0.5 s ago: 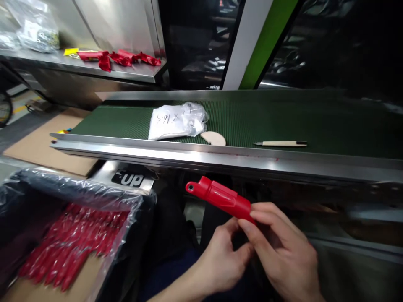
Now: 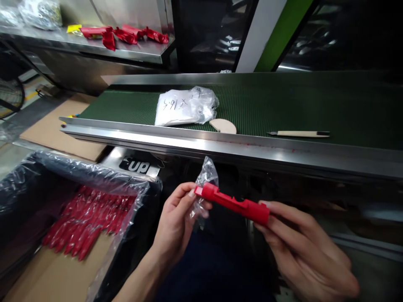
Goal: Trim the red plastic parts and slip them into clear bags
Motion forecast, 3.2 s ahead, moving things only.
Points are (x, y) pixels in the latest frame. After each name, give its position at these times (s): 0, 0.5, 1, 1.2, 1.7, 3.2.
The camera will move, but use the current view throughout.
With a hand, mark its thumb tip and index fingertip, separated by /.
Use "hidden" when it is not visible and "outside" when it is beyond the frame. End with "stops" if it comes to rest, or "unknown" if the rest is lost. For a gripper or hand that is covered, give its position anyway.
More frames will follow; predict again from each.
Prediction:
red plastic handle part: (233, 204) (235, 201) (228, 206) (239, 202) (224, 212) (250, 219)
small clear plastic bag: (204, 185) (201, 188) (199, 191) (205, 188) (218, 210) (228, 113)
left hand: (199, 192)/(201, 189) (196, 194)/(200, 191) (199, 196)/(198, 196) (196, 196)/(198, 194) (211, 208)/(212, 207) (213, 190)/(212, 193)
right hand: (267, 228)/(260, 222) (259, 220)/(260, 206) (266, 212)/(250, 200) (263, 215)/(252, 205) (233, 209)/(225, 214) (284, 261)/(276, 249)

